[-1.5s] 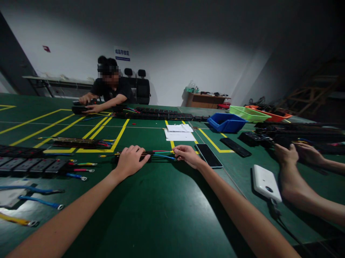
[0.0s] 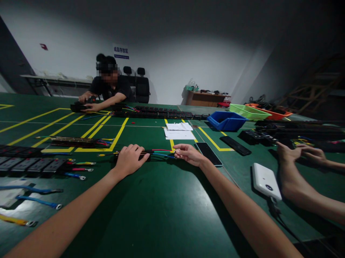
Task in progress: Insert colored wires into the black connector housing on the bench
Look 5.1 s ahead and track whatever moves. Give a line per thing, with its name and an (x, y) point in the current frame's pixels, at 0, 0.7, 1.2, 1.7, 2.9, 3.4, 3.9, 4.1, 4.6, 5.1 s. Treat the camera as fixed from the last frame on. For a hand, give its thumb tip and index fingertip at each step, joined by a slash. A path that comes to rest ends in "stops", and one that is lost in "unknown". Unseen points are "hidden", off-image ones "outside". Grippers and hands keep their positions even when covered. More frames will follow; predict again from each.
right hand: (177, 152)/(174, 148) (177, 152)/(174, 148) (176, 151)/(174, 148) (173, 151)/(172, 149) (172, 155)/(169, 153) (172, 154)/(169, 152) (171, 155)/(170, 151) (172, 155)/(170, 152) (172, 153)/(171, 150) (170, 154)/(171, 155)

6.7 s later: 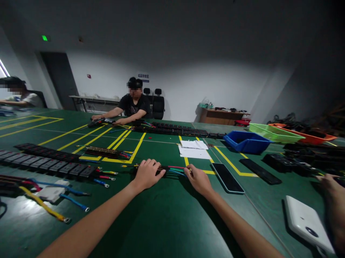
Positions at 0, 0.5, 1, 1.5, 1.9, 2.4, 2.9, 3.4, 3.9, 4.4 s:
left hand: (165, 169)/(160, 166) (164, 174)/(171, 166) stops
right hand: (185, 168)/(186, 170) (187, 166)/(186, 165) (187, 167)/(186, 166) (190, 168)/(184, 164) (190, 169)/(183, 166) (187, 168)/(184, 165) (188, 171)/(179, 166) stops

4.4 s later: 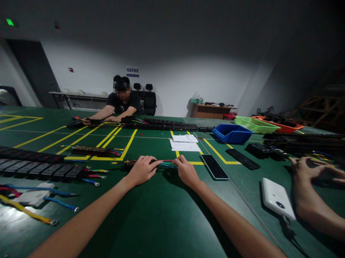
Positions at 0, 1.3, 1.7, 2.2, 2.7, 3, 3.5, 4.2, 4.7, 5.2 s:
right hand: (178, 164)/(172, 162) (176, 163)/(174, 163) (182, 156)/(182, 164) (177, 158)/(176, 167) (178, 156)/(177, 166) (181, 156)/(183, 165) (178, 158)/(180, 162) (179, 156)/(181, 164) (180, 159)/(182, 165) (180, 159)/(182, 165)

